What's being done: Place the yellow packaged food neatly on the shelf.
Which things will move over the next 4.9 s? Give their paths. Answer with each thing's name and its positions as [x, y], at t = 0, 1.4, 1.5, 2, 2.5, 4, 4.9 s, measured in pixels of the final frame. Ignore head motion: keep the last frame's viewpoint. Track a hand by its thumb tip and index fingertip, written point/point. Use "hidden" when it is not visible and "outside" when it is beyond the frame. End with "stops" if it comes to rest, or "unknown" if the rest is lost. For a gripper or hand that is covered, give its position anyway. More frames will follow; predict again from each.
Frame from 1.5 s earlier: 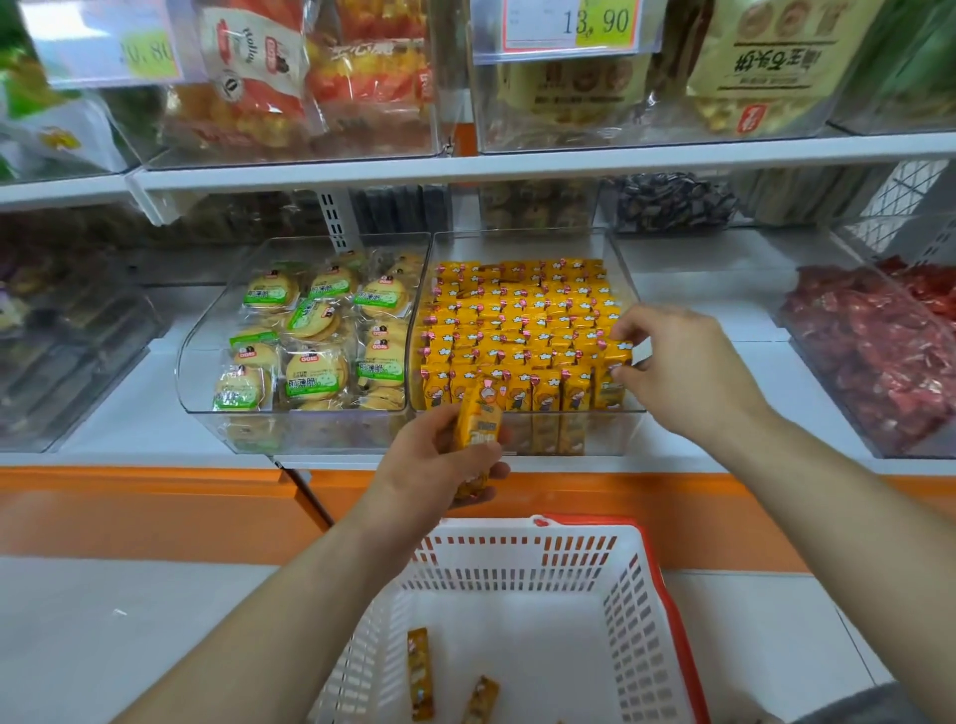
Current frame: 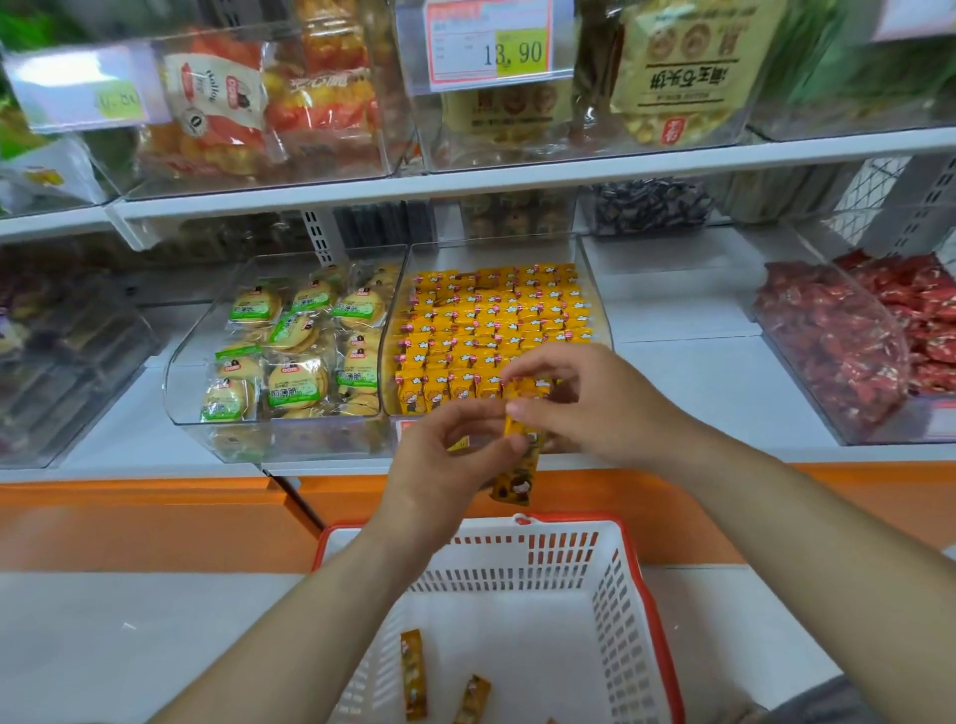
yellow snack packet: [520, 440] [555, 388] [554, 394] hidden hidden hidden hidden
yellow snack packet: [412, 673] [412, 673] [412, 673] [415, 659] [416, 650] [375, 618] [402, 520]
yellow snack packet: [472, 700] [472, 700] [472, 700] [472, 700] [472, 700] [397, 651] [418, 589]
yellow snack packet: outside outside outside outside outside [375, 643] [377, 581]
yellow snack packet: hidden hidden hidden hidden hidden outside [521, 555]
left hand: [523, 435]/[515, 408] [561, 415]/[555, 356] [551, 419]/[545, 373] [432, 676]/[420, 643] [432, 677]/[406, 643] [401, 647]/[374, 603] [437, 564]/[410, 494]
right hand: [502, 402]/[495, 373] [555, 383]/[564, 359] [560, 381]/[572, 355] [495, 671]/[507, 666] outside outside [509, 582]/[500, 551]

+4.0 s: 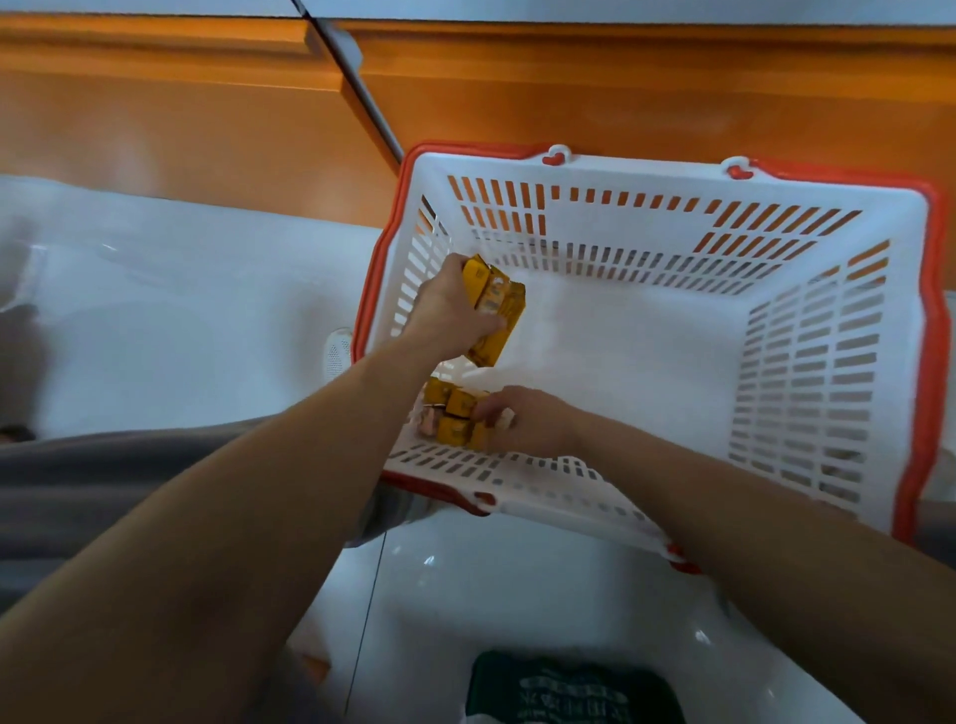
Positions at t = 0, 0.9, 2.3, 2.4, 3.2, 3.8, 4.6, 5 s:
yellow snack packet: [474, 284] [583, 51] hidden hidden hidden hidden hidden hidden
yellow snack packet: [503, 321] [616, 212] hidden hidden hidden hidden hidden hidden
yellow snack packet: [490, 305] [609, 127] hidden hidden hidden hidden hidden hidden
yellow snack packet: [482, 421] [829, 185] outside outside hidden hidden hidden hidden
left hand: [503, 319]/[470, 268] [626, 192]/[574, 59] outside outside outside unknown
right hand: [479, 434]/[472, 432] [783, 235]/[766, 178] unknown

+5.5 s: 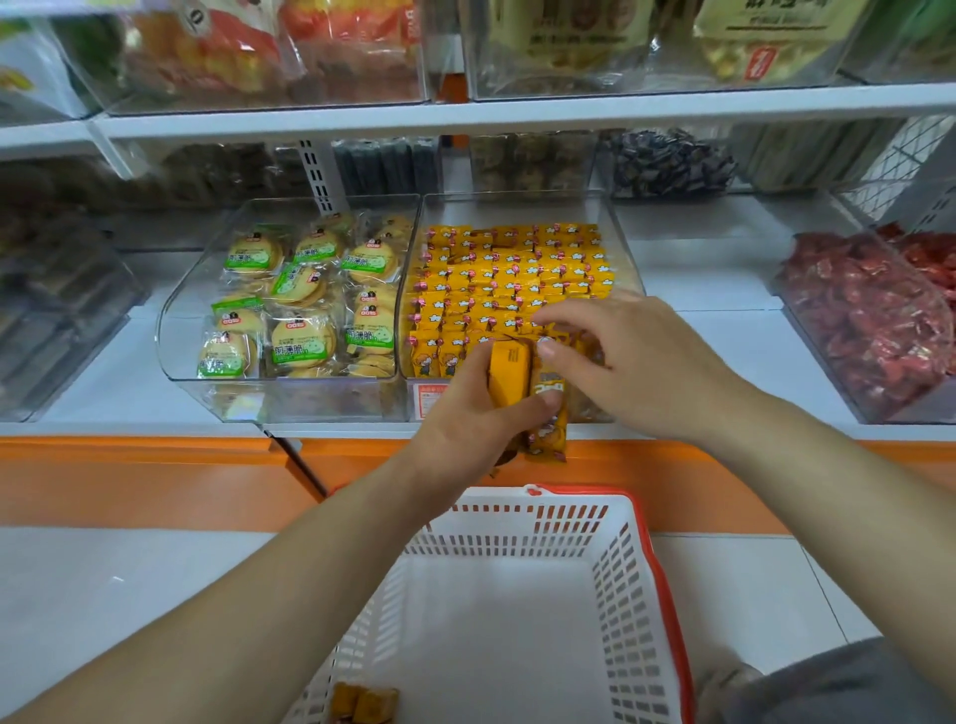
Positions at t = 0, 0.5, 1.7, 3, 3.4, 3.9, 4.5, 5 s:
yellow snack packet: [508, 379] [448, 336] [513, 354] [523, 352] hidden hidden hidden hidden
yellow snack packet: [548, 403] [544, 377] hidden hidden hidden hidden hidden hidden
left hand: [561, 389]/[541, 353] [517, 343]/[496, 330] [554, 376]/[517, 315] [541, 365]/[527, 332] [591, 279]/[584, 260] [596, 293]/[589, 316] [610, 324]/[612, 328] [620, 319]/[627, 309]
right hand: [540, 340]/[528, 311] [537, 366]/[570, 368] [524, 305]/[519, 282] [592, 350]/[581, 300] [611, 348]/[605, 315] [610, 384]/[604, 343] [616, 389]/[603, 342] [594, 410]/[601, 320]

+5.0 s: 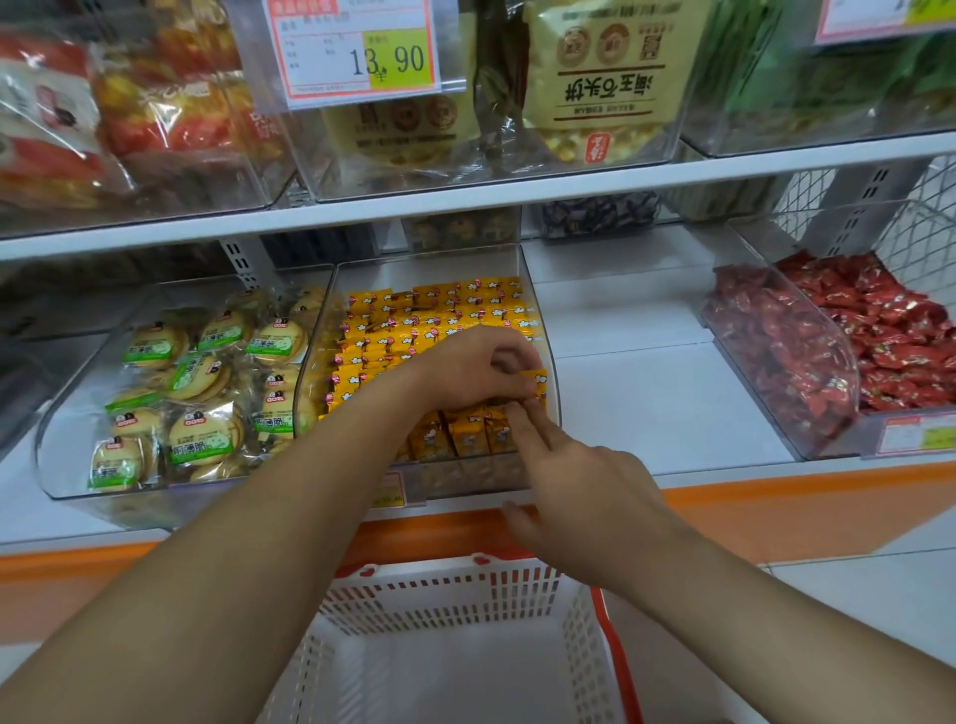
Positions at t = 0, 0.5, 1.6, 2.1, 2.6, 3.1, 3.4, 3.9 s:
left hand: [533, 384]/[540, 372] [527, 387]/[538, 374] [526, 373]/[536, 386] [497, 417]/[497, 391] [493, 427]/[488, 396] [502, 404]/[510, 397] [502, 395]/[508, 394] [498, 374]/[500, 380]
right hand: [504, 492]/[506, 393] [532, 424]/[522, 410] [542, 433]/[531, 396] [521, 452]/[530, 434] [489, 415]/[473, 387] [508, 454]/[482, 412] [510, 476]/[480, 411] [506, 484]/[481, 403]

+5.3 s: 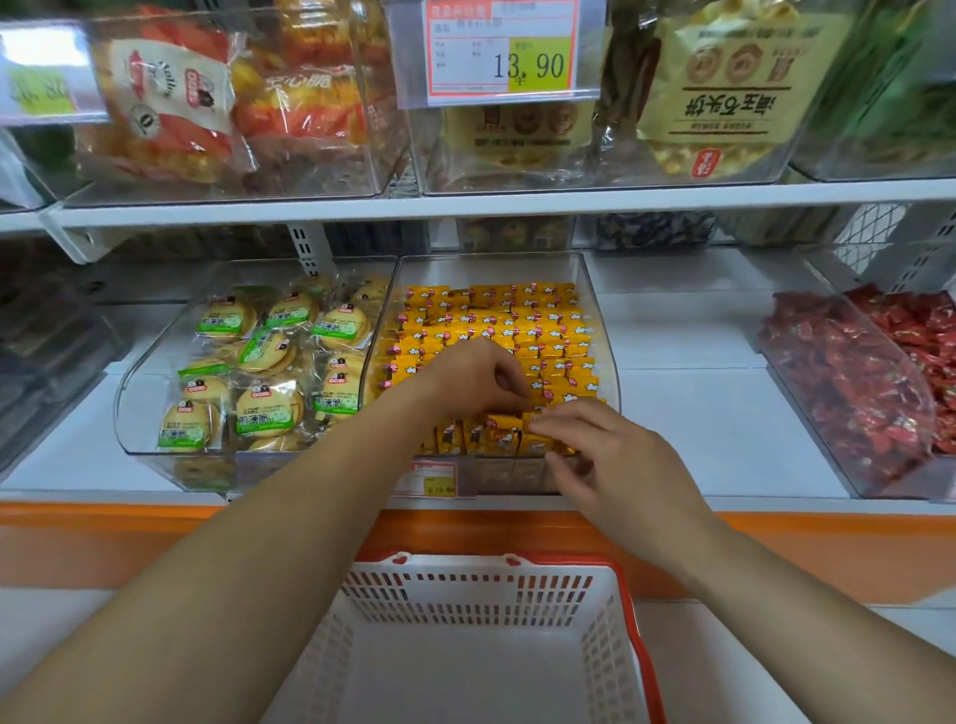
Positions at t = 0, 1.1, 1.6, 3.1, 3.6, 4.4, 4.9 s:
left hand: [529, 402]/[531, 400] [541, 424]/[538, 391] [529, 420]/[525, 387] [504, 459]/[512, 436] [424, 561]/[426, 545] outside outside
right hand: [546, 453]/[524, 424] [562, 430]/[551, 415] [538, 451]/[528, 422] [535, 457]/[509, 436] [495, 560]/[489, 522] outside outside

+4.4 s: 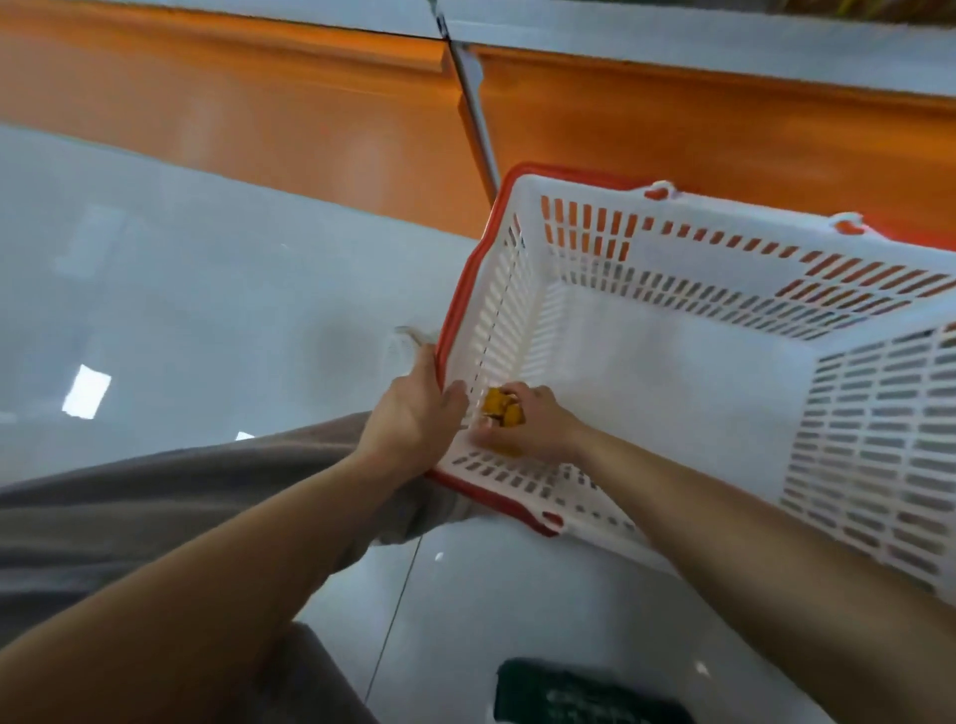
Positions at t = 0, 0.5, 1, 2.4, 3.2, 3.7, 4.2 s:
yellow snack packet: [509, 411] [556, 432] [711, 394] hidden hidden hidden hidden
yellow snack packet: [496, 405] [543, 405] [714, 271] hidden hidden hidden hidden
bunch of pink and yellow snack packets: [487, 419] [525, 423] [683, 332] hidden hidden hidden hidden
left hand: [459, 374]/[447, 360] [459, 378]/[448, 363] [695, 429]/[695, 221] outside unknown
right hand: [465, 432]/[492, 393] [520, 420]/[527, 392] [651, 334]/[626, 276] unknown

